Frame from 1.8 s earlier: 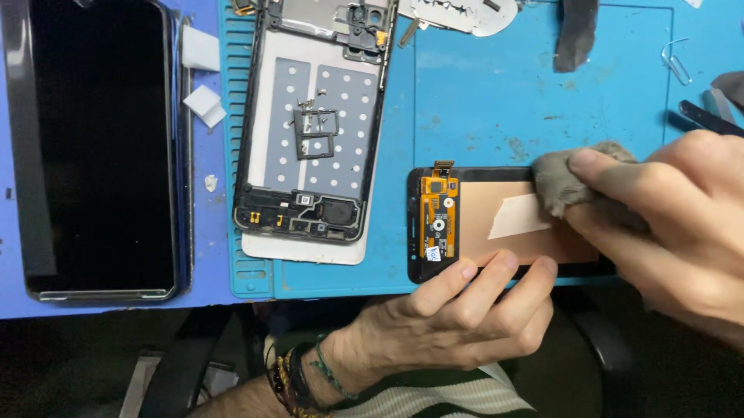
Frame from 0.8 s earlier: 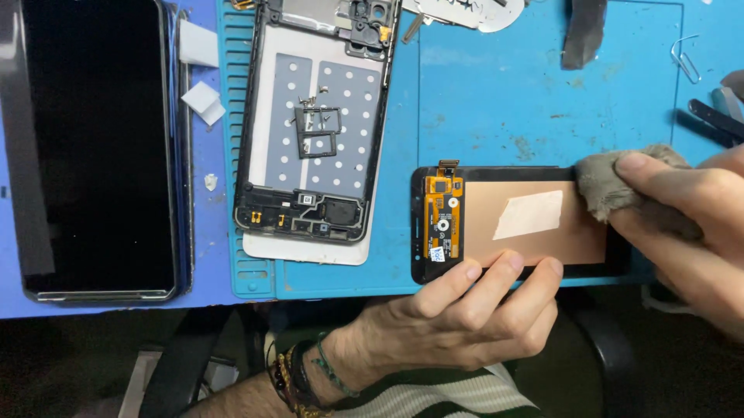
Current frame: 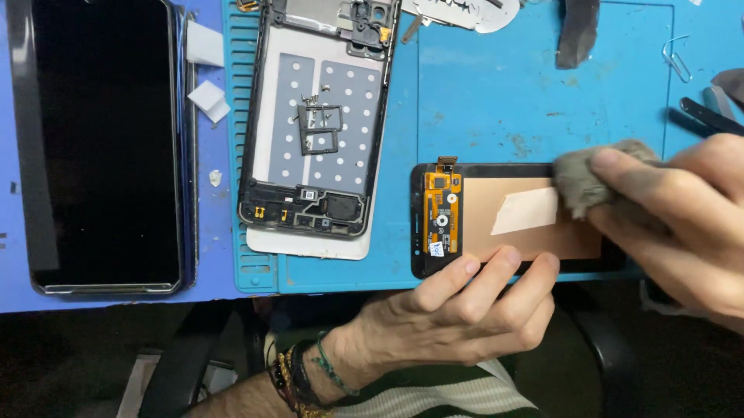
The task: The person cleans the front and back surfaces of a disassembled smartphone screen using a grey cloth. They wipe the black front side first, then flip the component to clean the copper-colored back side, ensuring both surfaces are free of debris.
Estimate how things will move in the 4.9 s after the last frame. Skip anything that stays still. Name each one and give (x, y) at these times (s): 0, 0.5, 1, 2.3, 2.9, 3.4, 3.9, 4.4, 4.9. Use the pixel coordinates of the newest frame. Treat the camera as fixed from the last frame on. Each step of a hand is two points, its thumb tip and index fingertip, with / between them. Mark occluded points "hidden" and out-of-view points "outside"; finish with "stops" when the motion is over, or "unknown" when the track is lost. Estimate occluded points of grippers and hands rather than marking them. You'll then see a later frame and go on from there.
grey cloth: (595, 180) (553, 184) (670, 184) (581, 186) (542, 199) (516, 223) (522, 200) (503, 180) (505, 190)
left hand: (531, 285)/(548, 279) (533, 286)/(547, 276) (531, 278)/(550, 278) (535, 283)/(550, 276) (530, 290)/(548, 276) (526, 296)/(547, 281) (526, 300)/(547, 285) (529, 300)/(553, 282) (523, 295)/(551, 279)
right hand: (610, 212)/(588, 202) (600, 215)/(567, 205) (683, 223)/(662, 192) (588, 217)/(579, 207) (579, 250)/(546, 215) (551, 253)/(521, 228) (541, 239)/(517, 217) (531, 228)/(508, 201) (531, 245)/(490, 200)

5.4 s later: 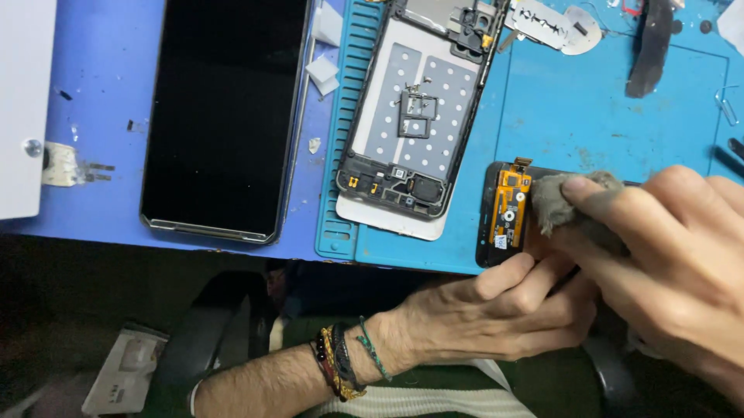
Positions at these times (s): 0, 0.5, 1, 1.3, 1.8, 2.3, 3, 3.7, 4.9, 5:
grey cloth: (566, 203) (565, 206) (567, 203) (580, 184) (580, 199) (578, 198) (579, 195) (568, 171) (559, 186) (555, 185)
left hand: (566, 293)/(593, 277) (565, 295)/(592, 281) (566, 293)/(590, 278) (564, 291)/(589, 277) (567, 299)/(591, 283) (573, 302)/(595, 289) (544, 259)/(529, 188) (549, 257)/(525, 202) (543, 243)/(512, 221) (541, 245)/(509, 222)
right hand: (584, 256)/(556, 213) (595, 269)/(556, 218) (591, 259)/(557, 211) (588, 226)/(562, 193) (609, 259)/(566, 217) (601, 251)/(565, 212) (603, 245)/(575, 207) (582, 216)/(572, 192) (575, 203)/(572, 201) (573, 214)/(568, 211)

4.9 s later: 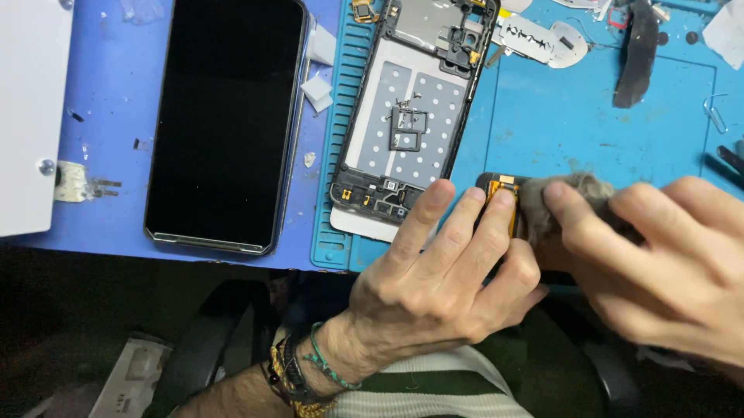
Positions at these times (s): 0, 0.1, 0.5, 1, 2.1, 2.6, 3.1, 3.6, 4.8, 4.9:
grey cloth: (556, 203) (551, 203) (548, 191) (549, 195) (546, 198) (550, 191) (570, 254) (553, 242) (611, 318) (583, 334)
left hand: (541, 259)/(511, 237) (540, 260)/(508, 239) (541, 267)/(508, 237) (543, 260)/(508, 236) (543, 265)/(509, 234) (541, 266)/(507, 238) (542, 256)/(509, 243) (546, 255)/(512, 247) outside/(538, 305) outside/(595, 320)
right hand: (571, 220)/(568, 218) (570, 230)/(564, 227) (560, 233)/(550, 210) (570, 242)/(548, 219) (568, 248)/(547, 224) (561, 236)/(548, 215) (595, 313)/(576, 283) (576, 286)/(557, 258) (598, 373)/(611, 347) (577, 398)/(607, 377)

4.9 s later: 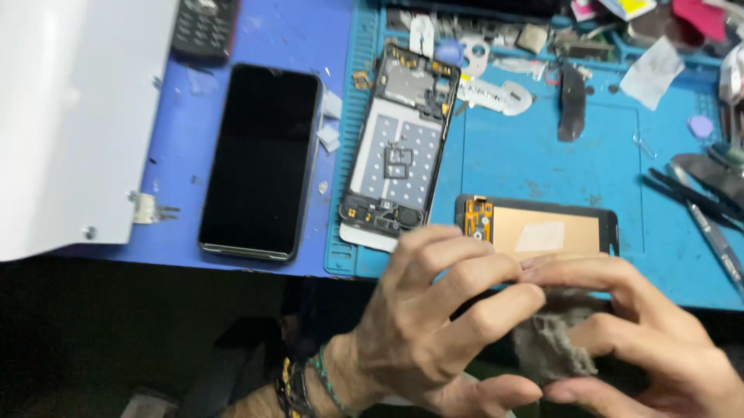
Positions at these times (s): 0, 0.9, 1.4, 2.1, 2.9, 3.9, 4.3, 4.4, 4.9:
grey cloth: (556, 337) (450, 338) (352, 311) (255, 222) (296, 300) (338, 296) (457, 302) (468, 314) (536, 407)
clear plastic spray bottle: hidden outside outside (464, 357) outside outside outside outside hidden
left hand: (539, 391)/(535, 294) (476, 390)/(474, 350) (403, 358)/(393, 343) (165, 207)/(295, 211) (285, 262)/(329, 246) (348, 269)/(364, 269) (460, 294)/(451, 286) (485, 307)/(469, 291) (539, 350)/(564, 362)
right hand: (557, 392)/(579, 373) outside outside (405, 349)/(389, 264) outside unknown

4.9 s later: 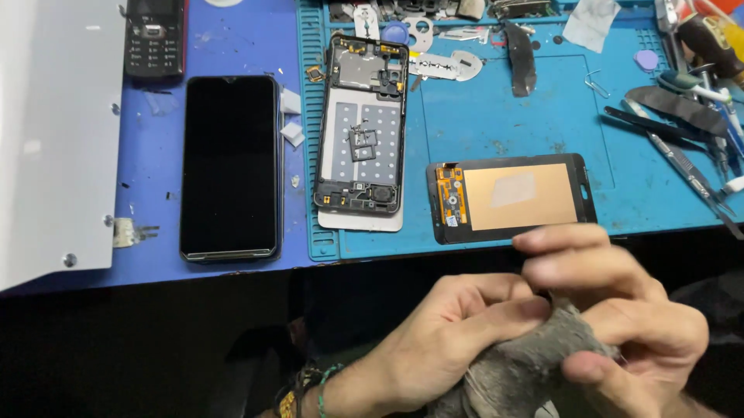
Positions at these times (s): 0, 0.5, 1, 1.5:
grey cloth: (529, 366) (552, 311) (510, 192) (488, 206)
left hand: (524, 310)/(550, 316) (508, 311)/(521, 287) (490, 250)/(448, 172) (485, 256)/(451, 200)
right hand: (574, 360)/(561, 356) (540, 344)/(549, 325) (521, 218)/(506, 204) (508, 232)/(493, 219)

